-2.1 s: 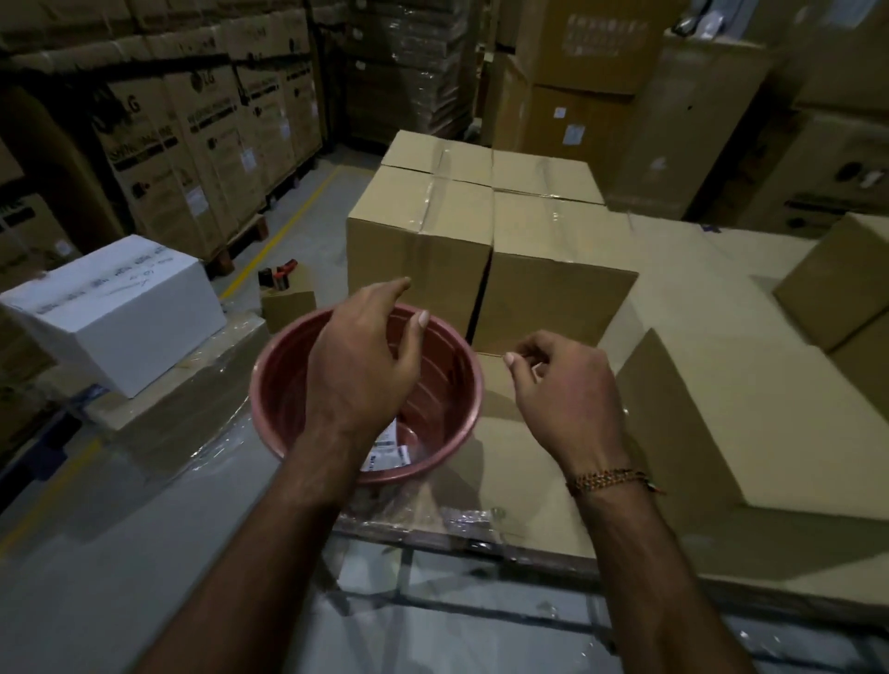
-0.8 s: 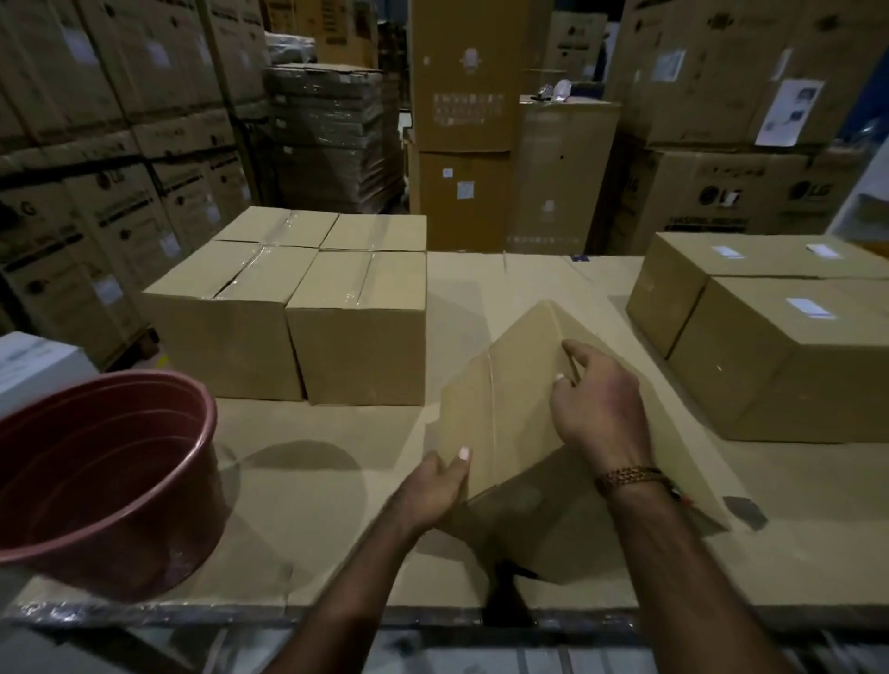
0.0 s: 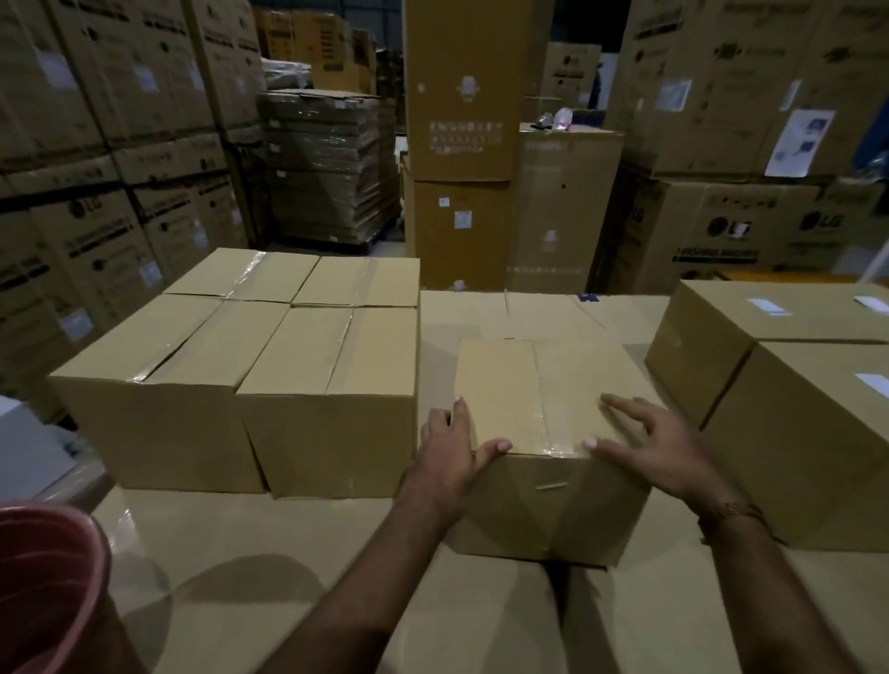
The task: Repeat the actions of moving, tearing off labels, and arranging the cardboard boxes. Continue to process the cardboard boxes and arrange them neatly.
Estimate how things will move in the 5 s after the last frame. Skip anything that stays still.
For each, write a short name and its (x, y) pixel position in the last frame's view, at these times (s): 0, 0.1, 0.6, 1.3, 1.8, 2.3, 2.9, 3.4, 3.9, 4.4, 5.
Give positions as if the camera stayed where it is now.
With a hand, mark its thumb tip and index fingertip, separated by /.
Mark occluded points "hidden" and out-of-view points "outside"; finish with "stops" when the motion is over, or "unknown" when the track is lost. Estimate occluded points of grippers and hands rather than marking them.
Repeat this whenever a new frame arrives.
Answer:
brown cardboard box: (549, 445) (545, 431) (541, 375) (492, 330) (478, 319) stops
brown cardboard box: (813, 438) (813, 438) (813, 438) (813, 438) (813, 438) (813, 438) (813, 438) (813, 438) (813, 438) (881, 437) (868, 441)
left hand: (506, 436)/(458, 395) (510, 421)/(463, 383) (514, 373)/(485, 343) (422, 327)/(409, 289) (419, 328)/(408, 292) (418, 329)/(410, 291) (422, 326)/(415, 291) (469, 298)/(457, 273) (681, 343)/(661, 319) outside/(840, 383) outside/(853, 418)
right hand: (586, 445)/(603, 397) (572, 447)/(592, 394) (562, 384)/(575, 345) (513, 323)/(528, 300) (498, 308)/(514, 287) (493, 306)/(508, 286) (489, 300)/(507, 284) (520, 292)/(536, 277) (724, 356)/(719, 346) outside outside

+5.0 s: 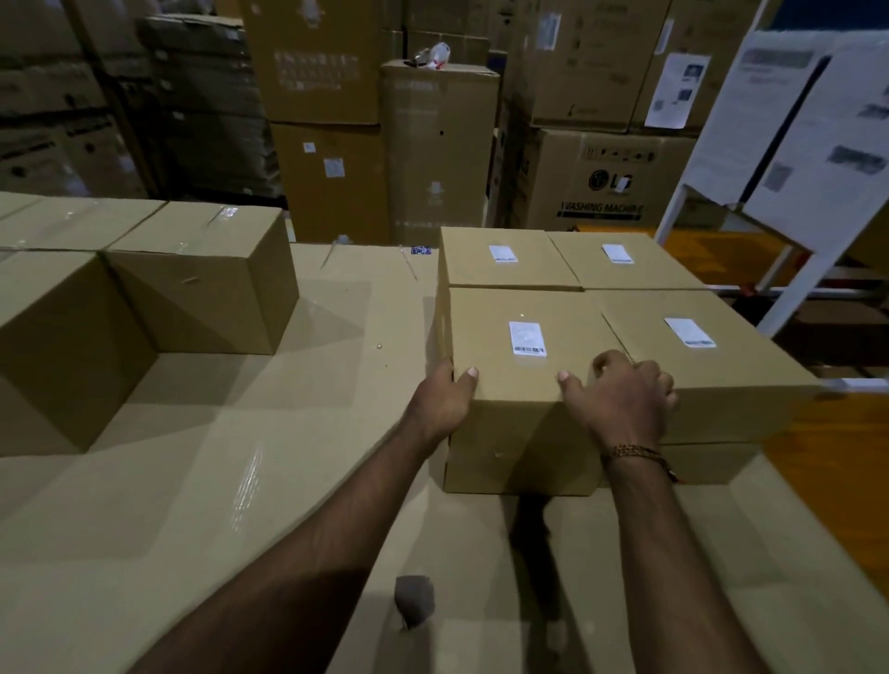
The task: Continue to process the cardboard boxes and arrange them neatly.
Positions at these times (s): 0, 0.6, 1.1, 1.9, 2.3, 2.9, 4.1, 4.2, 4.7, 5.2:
brown cardboard box: (528, 386) (352, 462) outside outside outside outside outside outside outside outside
white barcode label: (526, 338) (374, 370) outside outside outside outside outside outside outside outside
left hand: (472, 363)/(466, 361) (244, 413)/(273, 396) outside outside outside outside outside outside outside outside
right hand: (565, 372)/(599, 372) (439, 396)/(501, 405) (33, 557)/(146, 550) outside/(64, 530) outside outside outside outside outside outside

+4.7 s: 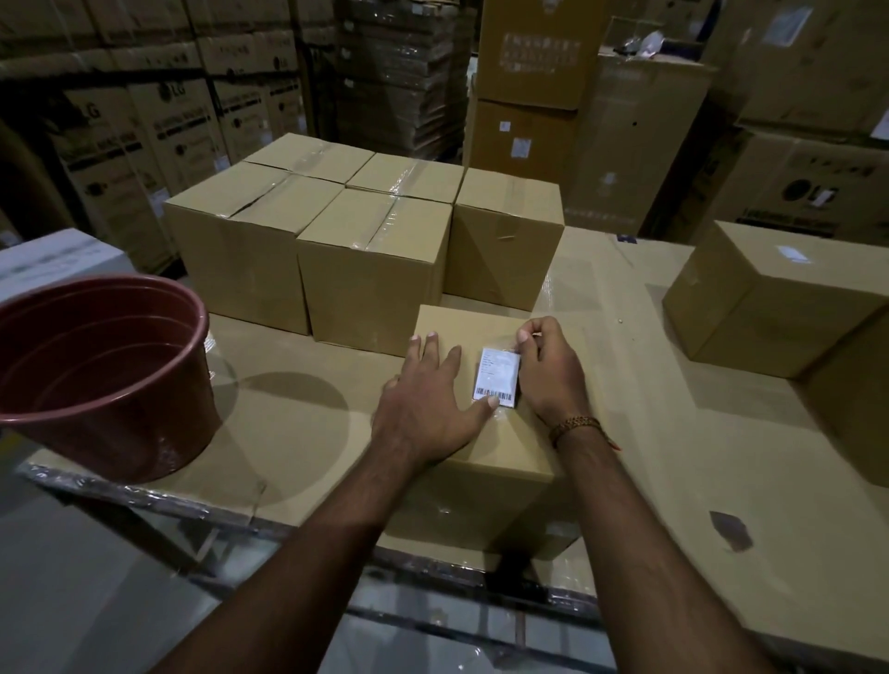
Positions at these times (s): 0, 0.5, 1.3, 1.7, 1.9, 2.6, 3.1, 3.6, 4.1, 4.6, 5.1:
brown cardboard box: (489, 431) (497, 434) (495, 431) (495, 432) (495, 431) (502, 435) (516, 440) (511, 439) (532, 446) stops
white barcode label: (496, 377) (500, 377) (502, 375) (502, 374) (504, 372) (520, 359) (534, 355) (517, 357) (401, 305) (153, 303) (97, 350)
left hand: (493, 392)/(455, 337) (500, 398)/(458, 338) (490, 410)/(453, 338) (494, 421)/(455, 340) (493, 421)/(456, 340) (497, 429)/(457, 342) (496, 425)/(458, 344) (496, 428)/(460, 345) (321, 346)/(324, 318) (32, 293)/(30, 267) outside/(8, 284)
right hand: (530, 331)/(524, 338) (495, 398)/(538, 321) (503, 399)/(500, 377) (500, 394)/(498, 379) (503, 394)/(499, 375) (512, 383)/(503, 362) (530, 382)/(524, 360) (513, 384)/(510, 364) (394, 336)/(398, 312) (147, 324)/(193, 292) (92, 368)/(116, 338)

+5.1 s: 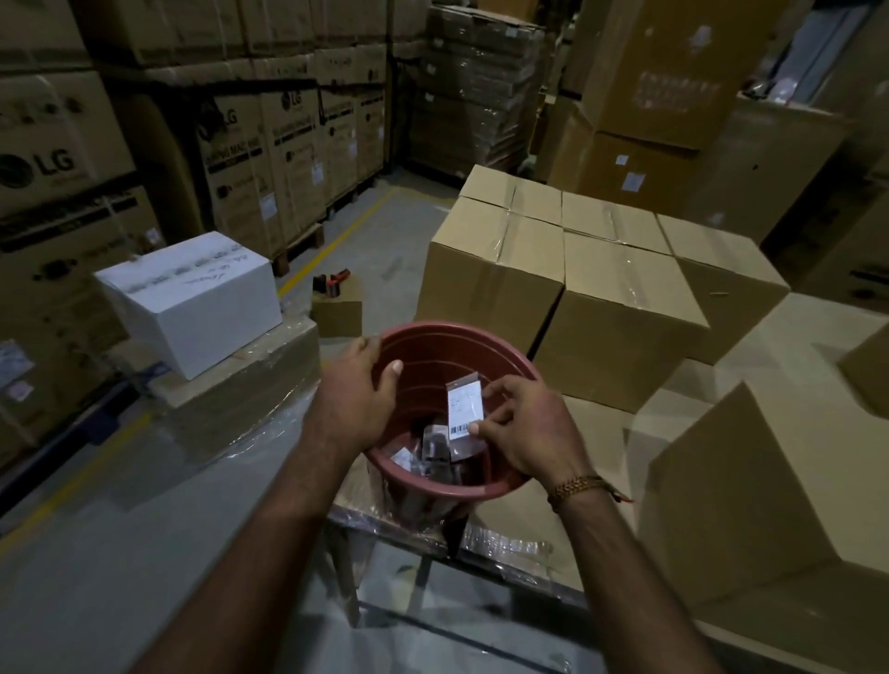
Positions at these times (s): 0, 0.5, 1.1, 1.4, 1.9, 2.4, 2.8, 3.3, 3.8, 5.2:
brown cardboard box: (778, 528) (778, 528) (778, 528) (811, 513) (814, 508) (834, 513) (816, 501) (779, 481) (758, 435) (714, 349)
white barcode label: (465, 409) (436, 446) hidden hidden hidden hidden hidden hidden hidden hidden
left hand: (395, 358)/(383, 334) (395, 360)/(385, 336) (530, 374)/(515, 334) (646, 408)/(625, 366) (785, 498)/(749, 446) (834, 547)/(764, 490) (852, 497)/(777, 451) (871, 463)/(810, 408) (857, 411)/(813, 375) (730, 338)/(725, 304)
right hand: (468, 428)/(482, 397) (468, 388)/(490, 378) (613, 401)/(618, 391) (753, 451)/(784, 436) (863, 509)/outside outside outside outside outside (831, 346)/(825, 317)

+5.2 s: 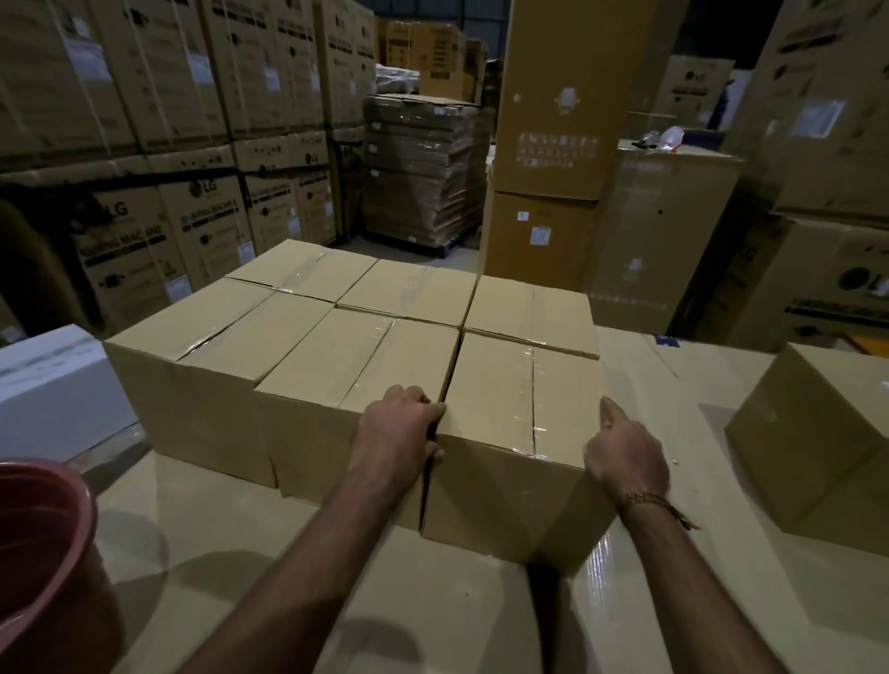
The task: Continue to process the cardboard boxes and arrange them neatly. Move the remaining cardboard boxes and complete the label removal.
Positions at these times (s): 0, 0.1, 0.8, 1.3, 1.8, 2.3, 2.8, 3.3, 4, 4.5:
brown cardboard box: (820, 438) (820, 438) (820, 438) (820, 438) (820, 438) (860, 442) (829, 440) (805, 519) (755, 663) (602, 670)
left hand: (445, 443)/(445, 396) (443, 441)/(443, 398) (425, 435)/(441, 388) (505, 422)/(538, 376) (866, 473)/(804, 427) outside outside/(833, 410) (867, 477)/(796, 475) outside outside
right hand: (607, 437)/(607, 397) (605, 435)/(607, 394) (605, 414)/(613, 402) (714, 484)/(712, 470) outside outside outside outside outside outside

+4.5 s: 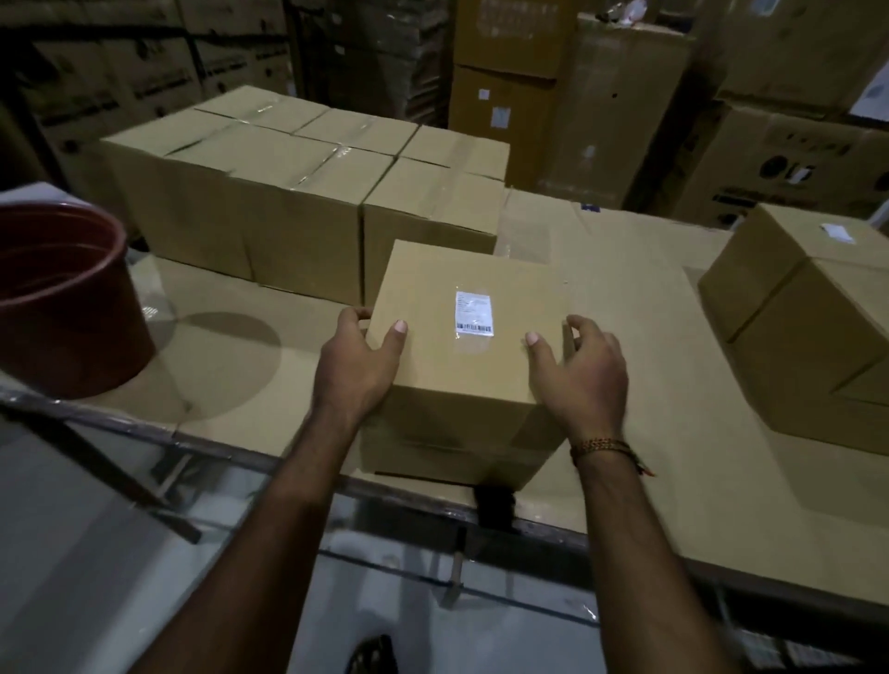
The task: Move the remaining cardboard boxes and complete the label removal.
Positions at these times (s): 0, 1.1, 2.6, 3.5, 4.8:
brown cardboard box: (469, 359) (439, 366) (425, 372) stops
white barcode label: (474, 314) (409, 303) (412, 306) (411, 303) (410, 294)
left hand: (399, 316)/(372, 308) (348, 307)/(367, 269) (394, 306)/(372, 266) (399, 320)/(369, 261) (396, 325)/(368, 263)
right hand: (536, 331)/(572, 317) (467, 324)/(498, 325) (437, 278)/(433, 283) (436, 276)/(434, 282) (412, 320)/(413, 297)

